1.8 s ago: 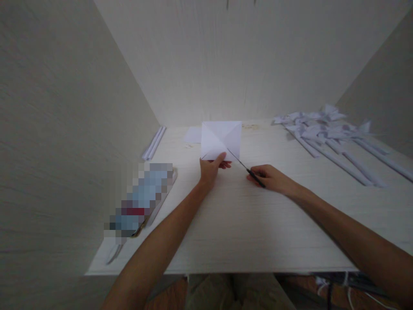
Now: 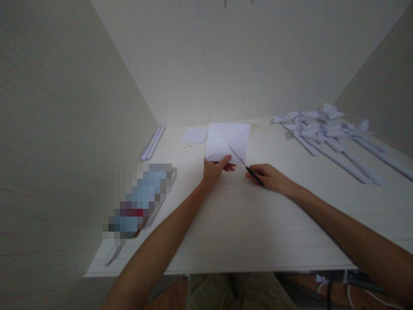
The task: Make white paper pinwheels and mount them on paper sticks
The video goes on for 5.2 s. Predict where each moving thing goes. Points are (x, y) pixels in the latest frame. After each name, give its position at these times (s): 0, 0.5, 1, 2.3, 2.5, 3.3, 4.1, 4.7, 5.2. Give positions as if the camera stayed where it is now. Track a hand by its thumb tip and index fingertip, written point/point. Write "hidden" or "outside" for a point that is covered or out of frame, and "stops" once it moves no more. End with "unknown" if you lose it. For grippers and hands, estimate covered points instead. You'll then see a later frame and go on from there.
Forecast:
creased white paper square: (228, 143) (227, 144) (227, 144) (224, 141) (238, 152) stops
black-handled scissors: (247, 169) (247, 169) (247, 168) (263, 150) (275, 147) (270, 146) (267, 148) stops
left hand: (232, 154)/(232, 164) (232, 154)/(232, 164) (231, 155)/(232, 164) (228, 154)/(227, 161) (239, 163)/(236, 170) stops
right hand: (244, 175)/(256, 181) (244, 175)/(256, 181) (244, 175)/(256, 181) (252, 162)/(258, 167) (254, 159)/(262, 159) (252, 159)/(260, 160) (250, 161)/(255, 161) stops

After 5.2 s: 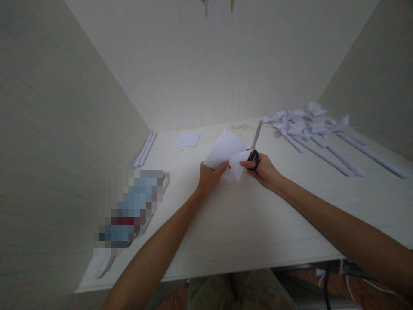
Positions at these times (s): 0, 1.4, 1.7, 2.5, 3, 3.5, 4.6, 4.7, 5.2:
creased white paper square: (228, 154) (211, 148) (211, 148) (211, 149) (212, 149) (212, 149) (211, 148) (209, 148) (221, 150)
black-handled scissors: (254, 149) (241, 162) (237, 171) (236, 173) (236, 172) (236, 172) (236, 173) (236, 175) (251, 153)
left hand: (228, 162)/(227, 165) (208, 152)/(204, 153) (207, 151)/(202, 152) (207, 152)/(203, 152) (209, 152)/(204, 152) (209, 153)/(205, 153) (207, 152)/(202, 151) (205, 152)/(200, 150) (215, 153)/(212, 154)
right hand: (239, 164)/(247, 163) (239, 167)/(241, 179) (236, 177)/(244, 188) (233, 179)/(246, 188) (232, 178)/(246, 188) (232, 178)/(245, 187) (232, 181)/(248, 187) (233, 185)/(249, 188) (235, 165)/(241, 166)

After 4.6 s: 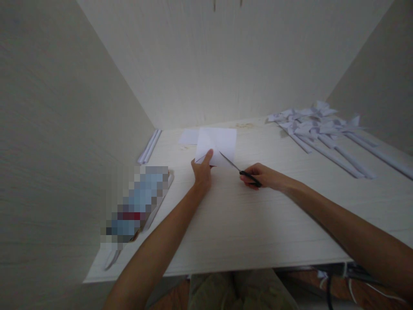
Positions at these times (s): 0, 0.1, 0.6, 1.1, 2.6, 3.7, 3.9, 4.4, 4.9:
creased white paper square: (216, 146) (213, 146) (225, 148) (227, 150) (225, 149) (201, 144) stops
black-handled scissors: (241, 171) (241, 174) (257, 152) (256, 152) (257, 154) (242, 162) (238, 171) stops
left hand: (212, 150)/(207, 149) (210, 150)/(204, 148) (220, 151)/(217, 152) (238, 163)/(234, 165) (238, 162)/(235, 159) (214, 148)/(212, 148) stops
right hand: (237, 180)/(253, 186) (238, 184)/(253, 187) (240, 164)/(246, 164) (240, 165)/(247, 165) (238, 169)/(246, 167) (238, 170)/(244, 177) (235, 178)/(248, 185) stops

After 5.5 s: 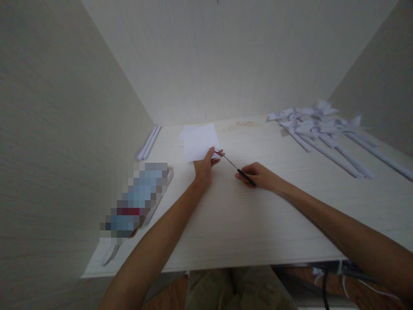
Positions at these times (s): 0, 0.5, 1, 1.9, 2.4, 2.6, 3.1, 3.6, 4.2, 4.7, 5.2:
creased white paper square: (201, 142) (200, 142) (200, 142) (202, 143) (202, 142) (201, 142) (202, 142) (200, 142) (230, 145) (231, 148) (234, 143)
black-handled scissors: (238, 170) (238, 170) (238, 170) (238, 170) (238, 170) (238, 170) (238, 170) (240, 167) (256, 151) (255, 151) (271, 145)
left hand: (215, 147)/(213, 146) (214, 146)/(214, 146) (214, 146)/(213, 145) (214, 146)/(214, 145) (214, 146)/(214, 145) (214, 146)/(213, 145) (214, 147)/(213, 146) (213, 146)/(212, 146) (238, 161)/(235, 162) (234, 157)/(228, 155) (226, 152)/(224, 157)
right hand: (234, 177)/(249, 183) (233, 177)/(248, 184) (234, 177)/(248, 183) (234, 177)/(248, 183) (234, 177)/(249, 183) (234, 177)/(248, 183) (234, 176)/(249, 184) (234, 177)/(246, 180) (238, 168)/(246, 166) (240, 168)/(246, 164) (252, 154)/(257, 155)

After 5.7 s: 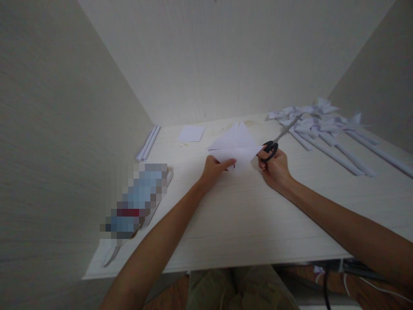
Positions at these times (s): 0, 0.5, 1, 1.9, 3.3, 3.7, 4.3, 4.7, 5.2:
creased white paper square: (237, 148) (232, 146) (229, 147) (227, 146) (227, 149) (228, 148) (197, 142) stops
black-handled scissors: (276, 141) (263, 146) (261, 147) (252, 154) (256, 154) (256, 153) (243, 160) (238, 171) (238, 171)
left hand: (236, 159)/(233, 161) (237, 158)/(233, 159) (235, 157)/(228, 148) (232, 154)/(228, 149) (234, 157)/(231, 154) (237, 160)/(234, 159) (211, 146)/(209, 145) stops
right hand: (256, 150)/(263, 153) (243, 158)/(251, 159) (242, 160)/(250, 160) (236, 174)/(244, 167) (237, 170)/(247, 167) (237, 168)/(246, 168) (239, 168)/(243, 177) (234, 179)/(247, 185) (234, 178)/(247, 184)

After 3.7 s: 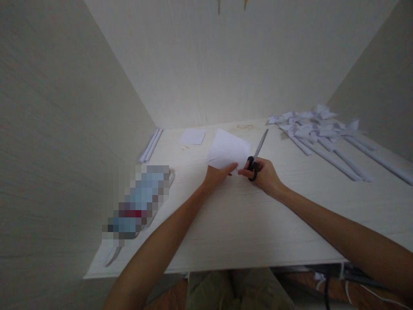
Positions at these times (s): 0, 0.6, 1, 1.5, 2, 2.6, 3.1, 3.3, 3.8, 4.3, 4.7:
creased white paper square: (229, 152) (199, 145) (199, 146) (201, 147) (202, 147) (200, 147) (201, 147) (201, 146) (200, 147) (232, 150) (232, 149)
black-handled scissors: (256, 157) (243, 164) (238, 174) (238, 174) (238, 174) (239, 174) (239, 174) (239, 174) (238, 173) (254, 157) (254, 156)
left hand: (237, 163)/(234, 162) (212, 149)/(210, 148) (212, 150)/(211, 149) (213, 150)/(212, 147) (214, 150)/(213, 149) (214, 150)/(212, 149) (214, 150)/(213, 149) (213, 150)/(212, 148) (213, 149)/(212, 148) (240, 165)/(235, 165) (234, 160)/(230, 159)
right hand: (237, 171)/(247, 171) (239, 171)/(243, 180) (234, 182)/(247, 188) (234, 181)/(247, 187) (234, 181)/(247, 187) (234, 181)/(247, 187) (234, 180)/(247, 187) (234, 180)/(248, 187) (233, 181)/(247, 185) (237, 173)/(243, 168) (239, 170)/(244, 165)

